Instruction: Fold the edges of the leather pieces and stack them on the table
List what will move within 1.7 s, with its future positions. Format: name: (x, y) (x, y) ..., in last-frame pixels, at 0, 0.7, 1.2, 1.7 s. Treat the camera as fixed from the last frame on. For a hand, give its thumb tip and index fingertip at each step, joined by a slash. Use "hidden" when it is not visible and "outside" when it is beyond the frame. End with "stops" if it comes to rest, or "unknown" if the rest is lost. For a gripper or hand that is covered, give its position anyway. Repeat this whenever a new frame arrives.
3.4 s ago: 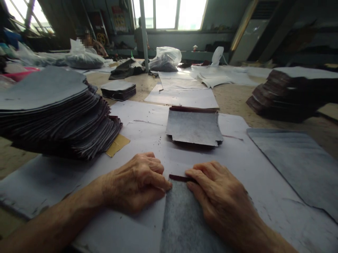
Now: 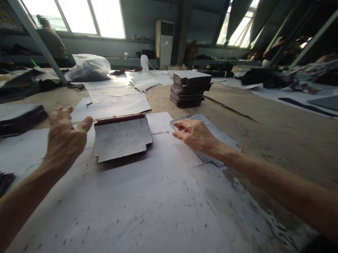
thin stack of flat grey leather pieces: (209, 139) (200, 138) (213, 145) (227, 150)
left hand: (92, 115)/(79, 101) (182, 134)/(169, 118) unknown
right hand: (174, 132)/(172, 126) (210, 123)/(214, 126) (225, 125)/(227, 127) (254, 134)/(230, 118)

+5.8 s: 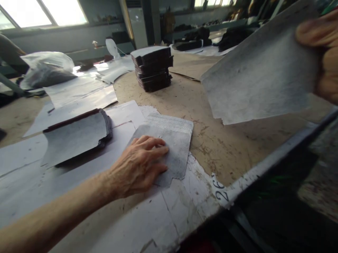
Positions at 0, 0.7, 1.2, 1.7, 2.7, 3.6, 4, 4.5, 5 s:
grey leather piece with maroon edge: (260, 76) (171, 154) (85, 230) (94, 229) (84, 229) (82, 236) (88, 236) (88, 244) (104, 222)
thin stack of flat grey leather pieces: (165, 148) (163, 144) (161, 141) (172, 136) (174, 134) stops
left hand: (166, 164)/(172, 155) (75, 168)/(106, 154) (36, 250)/(58, 214) (50, 238)/(65, 213) (62, 195)/(82, 185) (60, 204)/(85, 188) (62, 198)/(84, 190) (76, 180)/(94, 170) (94, 181)/(110, 167)

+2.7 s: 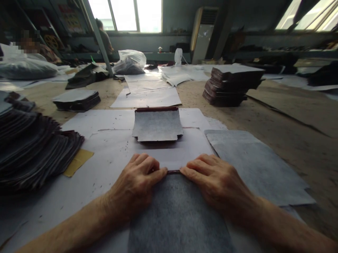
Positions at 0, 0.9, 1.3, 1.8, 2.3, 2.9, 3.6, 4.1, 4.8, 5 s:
grey leather piece with maroon edge: (177, 214) (176, 220) (176, 223) (184, 233) (190, 219) (196, 213) (196, 214) (193, 214) (189, 217) (185, 215)
left hand: (156, 171)/(171, 171) (152, 178)/(170, 175) (155, 174)/(169, 176) (181, 168)/(189, 165) (173, 171)/(187, 166) (174, 180)/(202, 172) (176, 181)/(205, 172) (176, 188)/(205, 173) (164, 172)/(182, 166) (159, 173)/(175, 171)
right hand: (191, 172)/(182, 173) (185, 182)/(174, 183) (184, 184)/(176, 185) (188, 184)/(179, 183) (216, 170)/(200, 162) (233, 189)/(209, 178) (232, 188)/(210, 180) (235, 179)/(218, 172) (229, 185)/(206, 174) (230, 179)/(212, 171)

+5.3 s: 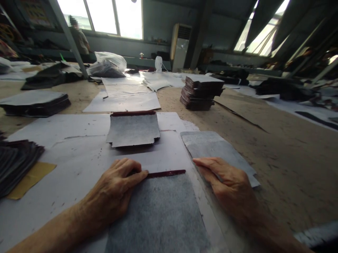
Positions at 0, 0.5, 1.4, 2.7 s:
grey leather piece with maroon edge: (158, 214) (146, 220) (147, 214) (137, 208)
left hand: (134, 177)/(151, 174) (127, 173)/(143, 174) (123, 182)/(136, 181) (110, 208)/(124, 197)
right hand: (204, 165)/(192, 159) (182, 186)/(162, 176) (162, 167)/(154, 170) (145, 178)/(123, 174)

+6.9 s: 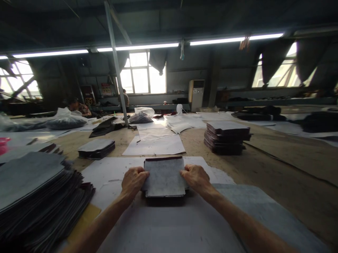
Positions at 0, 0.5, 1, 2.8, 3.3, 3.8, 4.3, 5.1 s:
thin stack of flat grey leather pieces: (259, 214) (259, 214) (259, 214) (272, 235) stops
left hand: (148, 170)/(144, 177) (145, 171)/(140, 169) (170, 187)/(169, 178) (249, 252)/(246, 230) (197, 209)/(190, 227) (161, 247)/(169, 233) (161, 240)/(174, 246) (163, 251)/(175, 248)
right hand: (180, 168)/(186, 175) (183, 169)/(189, 167) outside unknown

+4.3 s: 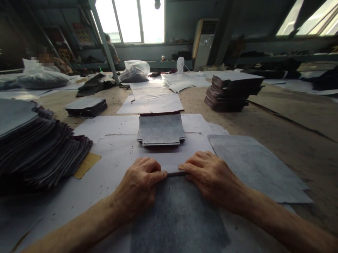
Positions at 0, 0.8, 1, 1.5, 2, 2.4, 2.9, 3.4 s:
grey leather piece with maroon underside: (177, 214) (178, 214) (179, 219) (182, 220) (193, 212) (194, 210) (195, 213) (189, 215)
left hand: (159, 174)/(170, 177) (161, 180)/(171, 178) (152, 179)/(170, 168) (175, 161)/(185, 152) (186, 171)/(198, 172) (183, 179)/(199, 173) (185, 185)/(202, 175) (175, 178)/(189, 169)
right hand: (188, 172)/(180, 171) (185, 180)/(176, 178) (185, 181)/(174, 177) (210, 171)/(190, 161) (224, 187)/(204, 177) (219, 186)/(200, 175) (227, 179)/(209, 169) (216, 185)/(199, 174)

